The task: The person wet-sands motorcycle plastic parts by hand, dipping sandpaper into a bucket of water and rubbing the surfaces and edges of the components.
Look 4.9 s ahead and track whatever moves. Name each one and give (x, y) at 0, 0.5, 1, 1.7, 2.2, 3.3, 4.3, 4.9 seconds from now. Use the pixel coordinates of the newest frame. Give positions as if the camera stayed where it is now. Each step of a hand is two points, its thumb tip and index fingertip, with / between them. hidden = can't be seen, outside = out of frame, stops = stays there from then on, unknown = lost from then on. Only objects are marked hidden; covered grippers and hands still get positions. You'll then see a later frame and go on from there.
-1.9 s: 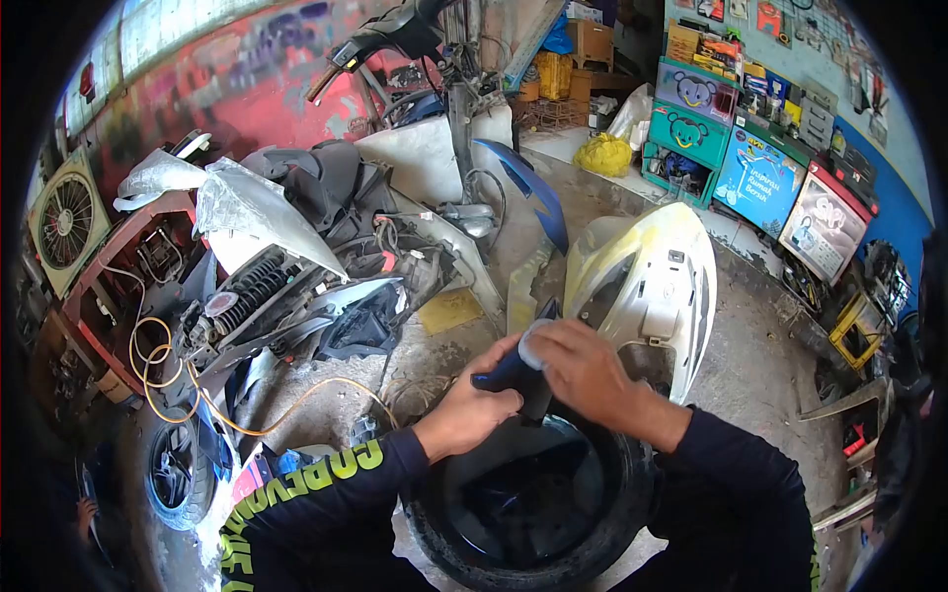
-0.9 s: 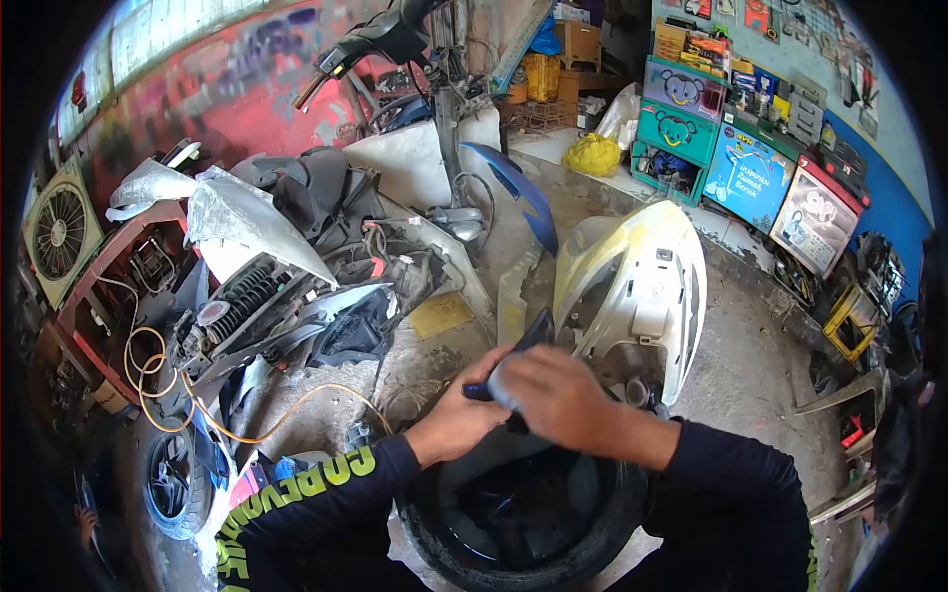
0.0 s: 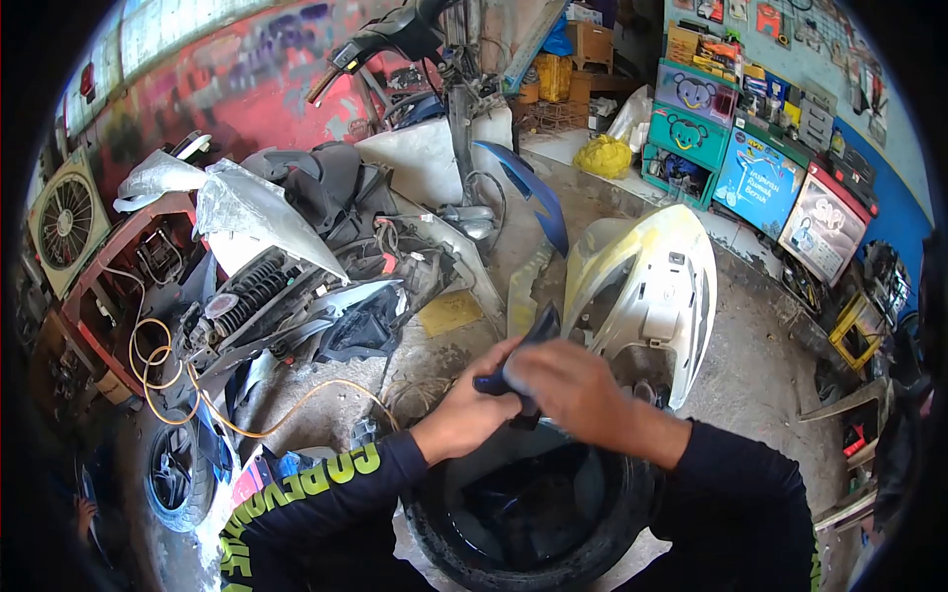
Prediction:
small glossy dark blue plastic panel: (512, 367) (512, 371) (516, 367) (532, 358) (534, 357) (522, 369) (538, 364) (518, 376)
folded red and grey sandpaper: (517, 374) (523, 371) (522, 369) (516, 392) (512, 393) (528, 371) (520, 398) (530, 365)
right hand: (537, 389)/(522, 371) (538, 380)/(526, 364) (539, 395)/(526, 376) (531, 408)/(519, 391) (528, 408)/(514, 390) (543, 388)/(537, 376) (534, 412)/(525, 395) (543, 381)/(535, 364)

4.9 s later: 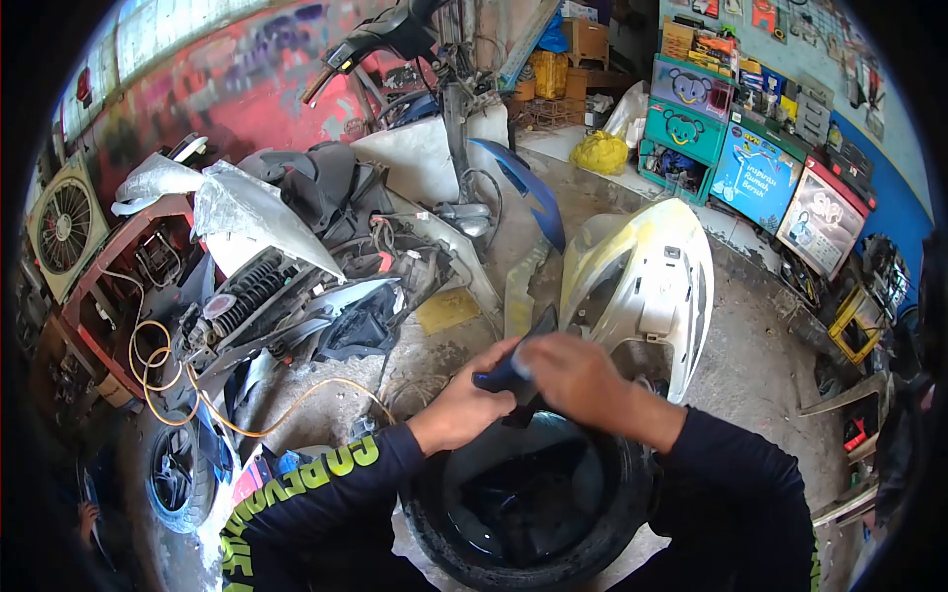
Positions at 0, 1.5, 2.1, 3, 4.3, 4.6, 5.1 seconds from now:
small glossy dark blue plastic panel: (512, 371) (521, 362) (534, 352) (494, 412) (503, 401) (516, 392) (505, 380)
folded red and grey sandpaper: (523, 360) (549, 350) (519, 414) (541, 438) (521, 373) (571, 377) (581, 388)
left hand: (513, 402)/(524, 342) (506, 395)/(527, 338) (504, 390)/(526, 331) (477, 412)/(477, 394) (493, 401)/(497, 388) (480, 379)/(489, 368) (454, 360)/(472, 357)
right hand: (537, 376)/(528, 358) (558, 363)/(543, 330) (528, 420)/(495, 351) (541, 422)/(537, 416) (528, 373)/(524, 359) (578, 377)/(568, 364) (587, 381)/(575, 355)

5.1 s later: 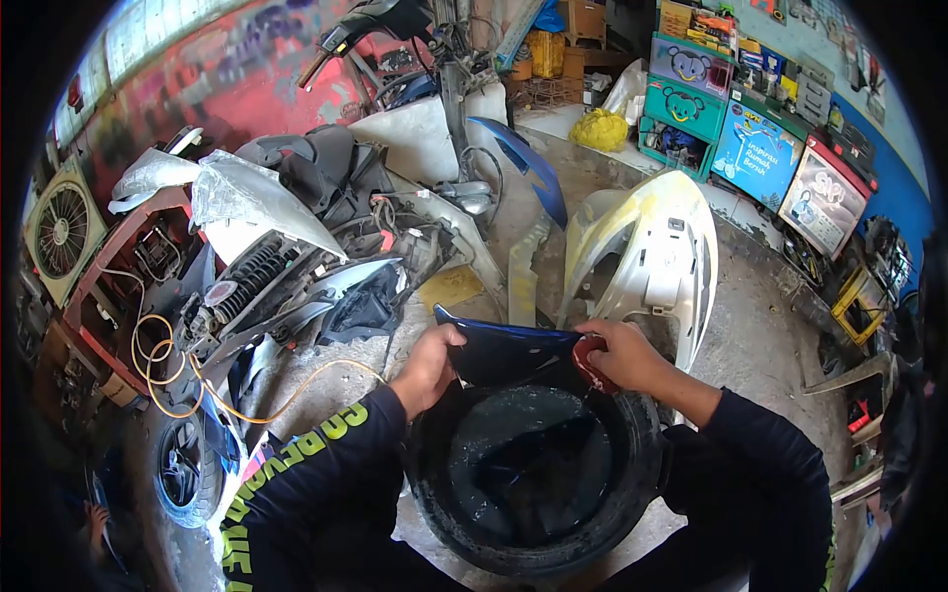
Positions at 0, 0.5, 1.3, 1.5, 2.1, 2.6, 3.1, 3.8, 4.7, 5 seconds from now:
folded red and grey sandpaper: (590, 360) (599, 356) (600, 346) (596, 333) (548, 322) (547, 318) (554, 318) (551, 318) (550, 319) (540, 334)
left hand: (460, 334)/(478, 330) (462, 334)/(484, 331) (493, 347)/(513, 329) (509, 370)/(522, 336) (521, 372)/(535, 326) (513, 373)/(528, 326) (517, 375)/(525, 325) (519, 376)/(528, 329) (513, 372)/(523, 324) (511, 375)/(523, 324)
right hand: (595, 353)/(582, 327) (603, 348)/(591, 330) (606, 331)/(595, 318) (601, 322)/(591, 309) (563, 341)/(551, 325) (557, 330)/(549, 317) (563, 326)/(557, 314) (562, 338)/(554, 328) (559, 329)/(553, 316) (556, 340)/(545, 327)

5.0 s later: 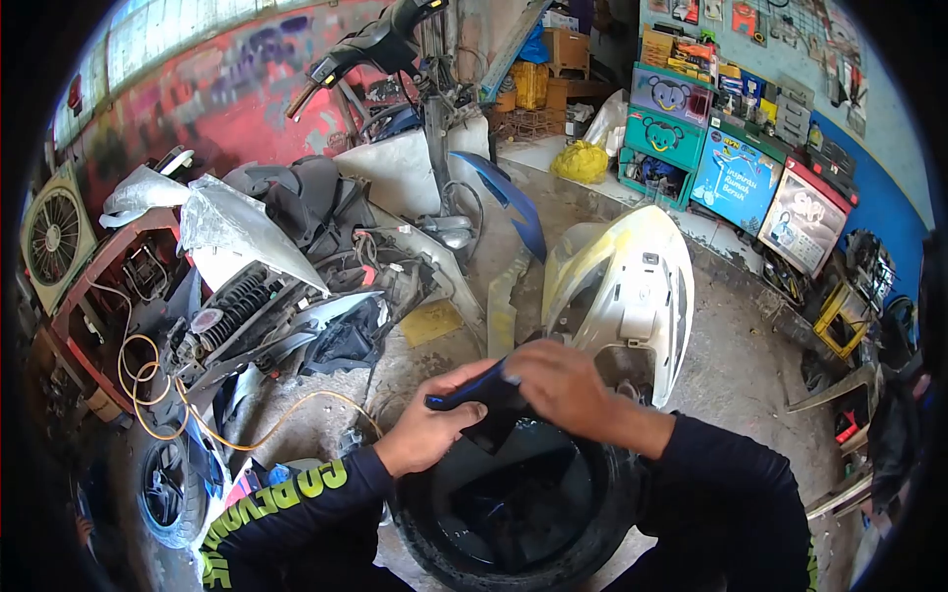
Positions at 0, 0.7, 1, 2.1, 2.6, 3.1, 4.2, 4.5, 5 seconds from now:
small glossy dark blue plastic panel: (490, 395) (493, 384) (491, 387) (492, 383) (488, 382) (484, 383) (488, 379) (493, 377) (482, 372)
folded red and grey sandpaper: (511, 373) (525, 352) (515, 358) (530, 350) (520, 355) (511, 361) (523, 350) (526, 347) (523, 340)
left hand: (483, 411)/(496, 363) (480, 405)/(495, 360) (479, 404)/(495, 357) (479, 405)/(492, 358) (476, 404)/(489, 358) (475, 400)/(492, 357) (475, 401)/(494, 355) (477, 397)/(494, 352) (472, 386)/(487, 341)
right hand: (527, 379)/(516, 367) (533, 363)/(527, 350) (525, 369)/(515, 357) (537, 353)/(529, 343) (532, 360)/(522, 349) (532, 362)/(521, 351) (532, 354)/(522, 342) (536, 353)/(525, 339) (534, 352)/(519, 333)

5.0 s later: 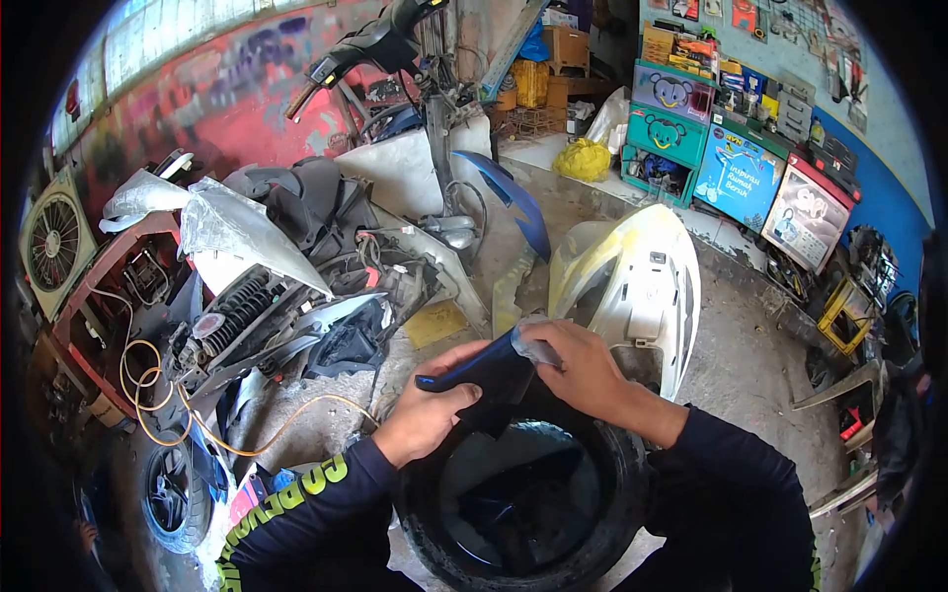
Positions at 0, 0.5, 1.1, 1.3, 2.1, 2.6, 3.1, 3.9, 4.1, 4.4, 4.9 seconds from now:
folded red and grey sandpaper: (533, 343) (547, 354) (538, 388) (523, 394) (500, 381) (505, 381) (505, 395) (507, 408) (503, 393) (503, 395) (504, 381)
left hand: (482, 391)/(496, 345) (475, 399)/(500, 360) (473, 354)/(446, 328) (479, 346)/(448, 313) (489, 346)/(472, 329) (490, 346)/(476, 330) stops
right hand: (544, 355)/(529, 336) (545, 356)/(539, 342) (526, 374)/(522, 374) (512, 379)/(509, 379) (500, 378)/(502, 375) (501, 375)/(501, 370) (503, 387)/(503, 384) (502, 400)/(503, 396) (502, 387)/(503, 382) (502, 387)/(502, 383) (500, 379)/(502, 378)

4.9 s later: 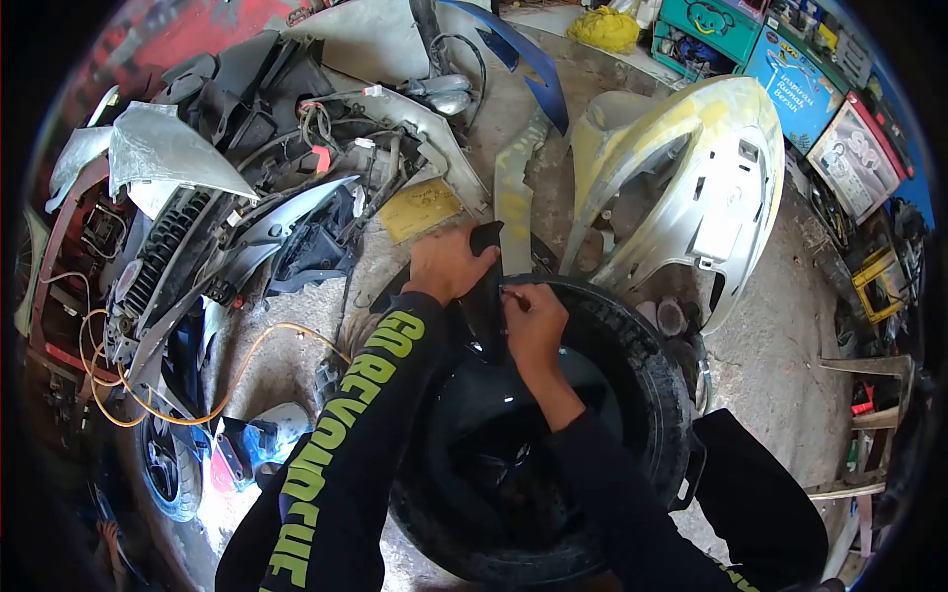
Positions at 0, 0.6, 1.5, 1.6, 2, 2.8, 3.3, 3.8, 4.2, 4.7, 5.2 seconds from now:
folded red and grey sandpaper: (512, 302) (513, 300) (512, 303) (516, 342) (514, 301) (513, 313) (513, 335) (512, 333) (541, 386) (512, 327) (511, 343)
right hand: (507, 299)/(510, 297) (506, 289)/(508, 280) (508, 290)/(509, 289) (509, 305)/(512, 302) (506, 297)/(508, 291) (508, 303)/(507, 298) (506, 316)/(508, 315) (506, 316)/(509, 317) (543, 365)/(542, 358) (508, 308)/(505, 298) (506, 327)/(505, 322)

